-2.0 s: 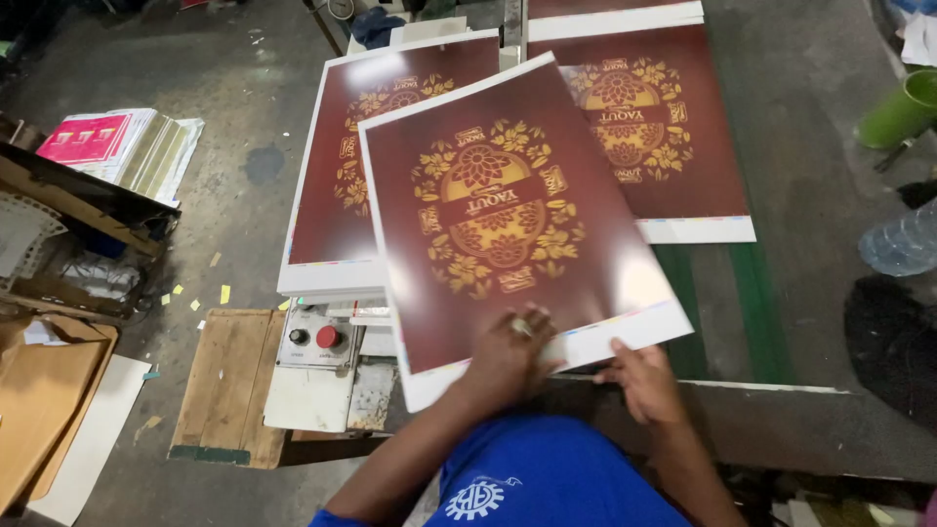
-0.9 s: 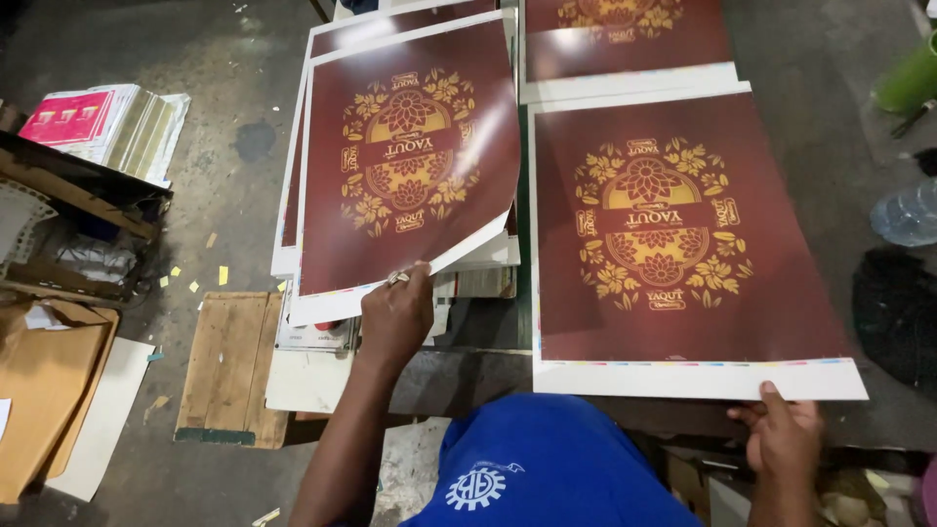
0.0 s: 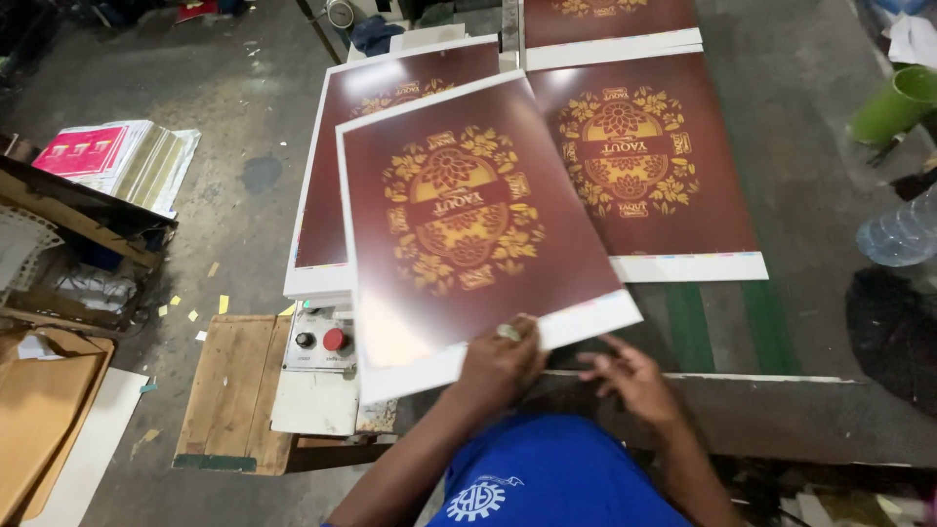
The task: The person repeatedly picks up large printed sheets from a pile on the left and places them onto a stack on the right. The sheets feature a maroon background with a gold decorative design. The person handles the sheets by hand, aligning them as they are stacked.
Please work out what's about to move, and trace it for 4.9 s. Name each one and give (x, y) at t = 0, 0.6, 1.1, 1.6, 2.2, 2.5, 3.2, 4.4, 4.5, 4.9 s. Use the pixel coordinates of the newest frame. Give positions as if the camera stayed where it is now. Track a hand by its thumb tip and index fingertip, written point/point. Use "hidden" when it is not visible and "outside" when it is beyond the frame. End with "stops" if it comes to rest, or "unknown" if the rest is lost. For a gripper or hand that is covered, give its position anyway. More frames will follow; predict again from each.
maroon and gold printed sheet: (463, 209) (587, 213) (653, 247) (648, 226) (615, 51) (615, 51) (615, 51) (615, 51) (615, 51) hidden
maroon and gold printed sheet: (398, 102) (398, 102) (401, 155) (433, 154) (398, 165) (431, 219) (627, 211) (634, 170) stops
maroon and gold printed sheet: hidden hidden hidden hidden hidden (328, 194) (414, 171) (421, 186) (432, 192) (507, 207)
left hand: (543, 351)/(535, 328) (454, 288)/(426, 247) (418, 269)/(413, 255) (437, 312)/(427, 287) (410, 296)/(408, 273) (539, 340)/(537, 313) (448, 319)/(430, 277) (432, 305)/(436, 290) (466, 321)/(469, 298) (556, 352)/(552, 314)
right hand: (606, 355)/(599, 334) (716, 362)/(716, 350) (765, 400)/(765, 388) (737, 391)/(740, 379) (700, 328)/(711, 316) (587, 350)/(581, 323) (750, 368)/(753, 359) (703, 353)/(716, 339) (676, 354)/(677, 337) (612, 339)/(606, 329)

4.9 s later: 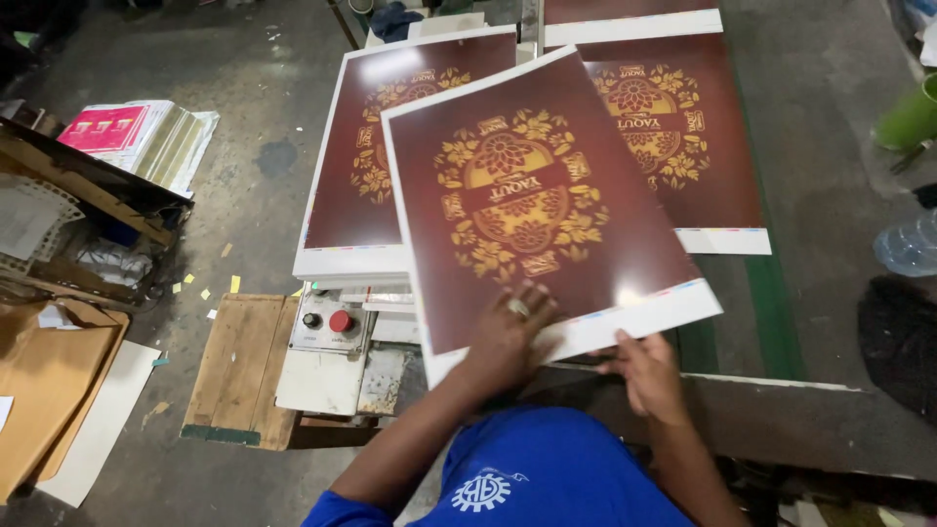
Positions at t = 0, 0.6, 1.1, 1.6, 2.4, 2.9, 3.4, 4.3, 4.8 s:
maroon and gold printed sheet: (515, 195) (645, 233) (659, 240) (646, 188) (607, 22) stops
maroon and gold printed sheet: (384, 135) (384, 135) (443, 147) (424, 160) (336, 194) (516, 243) (613, 270) (615, 154) outside
maroon and gold printed sheet: hidden hidden hidden hidden (295, 146) (295, 146) (331, 143) (401, 155) (411, 155)
left hand: (558, 341)/(556, 303) (443, 286)/(433, 250) (420, 269)/(417, 259) (431, 285)/(430, 272) (487, 342)/(484, 302) (392, 287)/(368, 232) (388, 262)/(384, 239) (382, 292)/(386, 268) (411, 292)/(416, 268)
right hand: (615, 333)/(609, 322) (743, 393)/(746, 383) (748, 403)/(750, 396) (717, 334)/(719, 323) (571, 323)/(569, 316) unknown

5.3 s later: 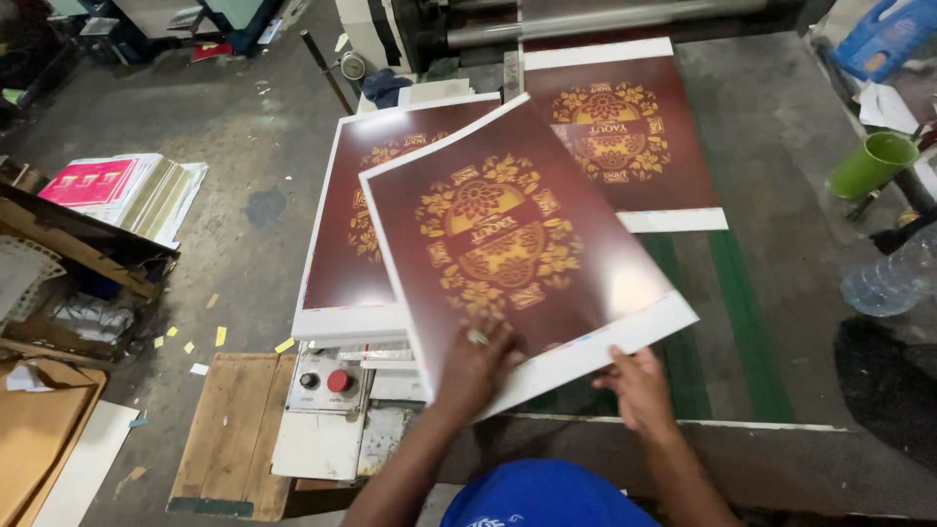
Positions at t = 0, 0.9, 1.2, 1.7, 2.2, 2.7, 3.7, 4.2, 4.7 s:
maroon and gold printed sheet: (496, 239) (645, 279) (632, 236) (618, 75) (618, 75) (618, 75) (618, 75) (618, 75) hidden
maroon and gold printed sheet: (366, 205) (420, 199) (425, 208) (501, 221) (648, 249) (739, 277) (649, 226) (625, 179) (625, 179)
maroon and gold printed sheet: hidden hidden hidden hidden (443, 214) (456, 220) (436, 241) (508, 250) (641, 268)
left hand: (518, 355)/(508, 328) (406, 303)/(402, 296) (434, 343)/(429, 323) (488, 366)/(496, 339) (514, 364)/(510, 333) (443, 345)/(446, 312) (430, 363)/(438, 337) (570, 407)/(569, 365) (475, 351)/(442, 303)
right hand: (609, 349)/(602, 342) (739, 431)/(746, 417) (705, 359)/(709, 352) (631, 359)/(627, 342) (650, 378)/(640, 375) (749, 413)/(745, 405) (719, 341)/(720, 334) (611, 374)/(603, 366) (750, 425)/(753, 413)

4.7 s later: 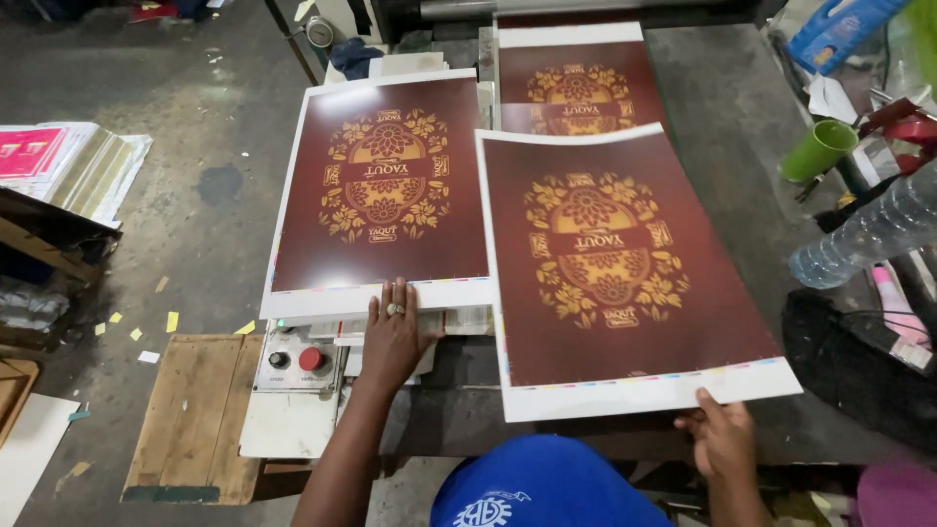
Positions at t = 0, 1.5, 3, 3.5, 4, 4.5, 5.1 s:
maroon and gold printed sheet: (603, 246) (566, 88) (566, 88) (566, 88) (566, 88) hidden hidden
maroon and gold printed sheet: (387, 174) (366, 206) (580, 257) (562, 97) stops
maroon and gold printed sheet: hidden (283, 211) (347, 189) (369, 182) (402, 221) (548, 225) (605, 253)
maroon and gold printed sheet: hidden hidden hidden hidden (304, 211) (304, 211) (381, 192)
left hand: (443, 331)/(409, 283) (479, 340)/(472, 326) (389, 322)/(377, 311) (342, 300)/(347, 280) (497, 373)/(494, 344) (439, 357)/(413, 300) (398, 304)/(397, 292)
right hand: (701, 391)/(703, 380) (577, 357)/(577, 341) (704, 397)/(709, 388) (677, 345)/(679, 339) (536, 353)/(529, 344) (677, 378)/(681, 367) (705, 405)/(705, 398)

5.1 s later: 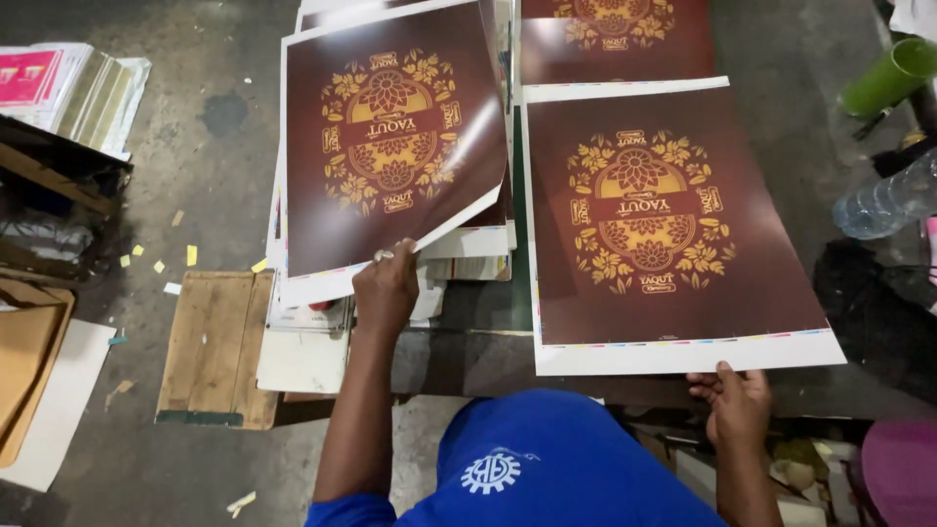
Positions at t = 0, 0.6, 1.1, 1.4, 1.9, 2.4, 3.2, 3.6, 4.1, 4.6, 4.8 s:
maroon and gold printed sheet: (644, 211) (619, 172) (513, 37) (513, 37) (513, 37) (513, 37) (513, 37) (513, 37) hidden hidden hidden
maroon and gold printed sheet: (389, 132) (389, 139) (397, 198) (436, 204) (538, 213) (628, 245) (598, 34) stops
maroon and gold printed sheet: hidden hidden (261, 144) (261, 144) (261, 144) (355, 133) (363, 145) (443, 193) (594, 184) (642, 228) (633, 229)
maroon and gold printed sheet: hidden hidden hidden hidden hidden hidden hidden (319, 143) (319, 143) (374, 136) (373, 138)
left hand: (410, 255)/(408, 242) (418, 265)/(419, 253) (522, 334)/(515, 313) (534, 343)/(527, 318) (450, 267)/(446, 251) (427, 262)/(407, 225) (396, 253)/(396, 238) (539, 326)/(534, 296) (437, 280)/(413, 229) (401, 255)/(398, 237) (418, 285)/(408, 254)
right hand: (723, 363)/(723, 356) (699, 302)/(696, 296) (574, 328)/(569, 311) (602, 312)/(598, 302) (701, 324)/(705, 314) (768, 366)/(777, 357) (684, 297)/(686, 286) (579, 317)/(568, 301) (705, 337)/(707, 326) (743, 378)/(745, 372) (725, 376)/(725, 369)

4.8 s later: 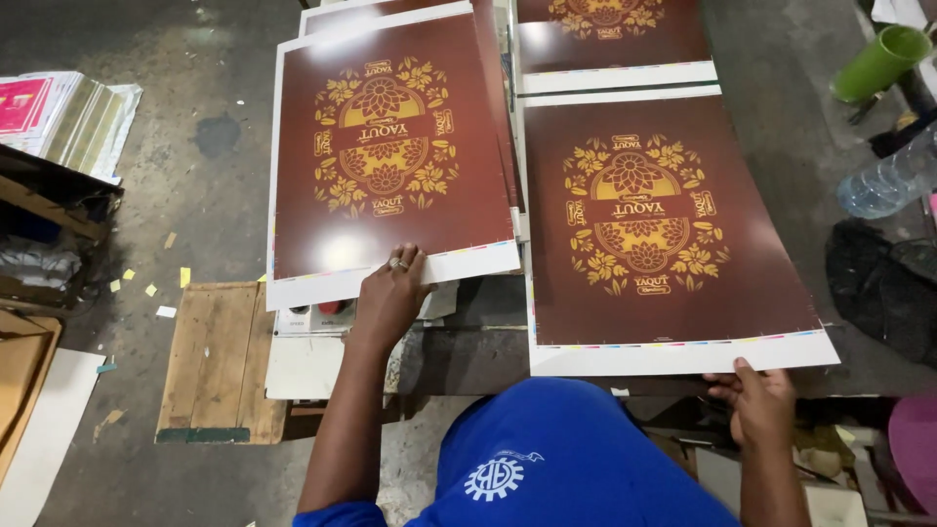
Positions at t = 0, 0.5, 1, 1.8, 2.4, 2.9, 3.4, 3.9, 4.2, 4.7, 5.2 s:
maroon and gold printed sheet: (640, 214) (627, 158) (616, 15) (616, 15) (616, 15) (616, 15) (616, 15) (616, 15) hidden hidden hidden
maroon and gold printed sheet: (384, 136) (363, 134) (479, 182) (653, 194) (657, 204) (650, 129) outside stops
maroon and gold printed sheet: hidden (457, 173) (457, 173) (373, 127) (373, 141) (378, 140) (375, 126) (459, 156) (559, 155) (639, 191) (620, 141)
left hand: (429, 283)/(418, 254) (374, 246)/(372, 226) (557, 326)/(554, 296) (433, 263)/(424, 241) (435, 257)/(432, 255) (428, 267)/(428, 256) (442, 268)/(441, 250) (556, 309)/(551, 286) (490, 287)/(471, 253) (462, 271)/(425, 222) (446, 248)/(415, 211)
right hand: (739, 359)/(739, 353) (715, 295)/(709, 293) (595, 323)/(584, 302) (756, 344)/(758, 328) (741, 355)/(743, 344) (723, 272)/(724, 263) (701, 216)/(693, 213) (594, 283)/(585, 276) (697, 283)/(697, 273) (764, 327)/(765, 318) (720, 259)/(727, 248)

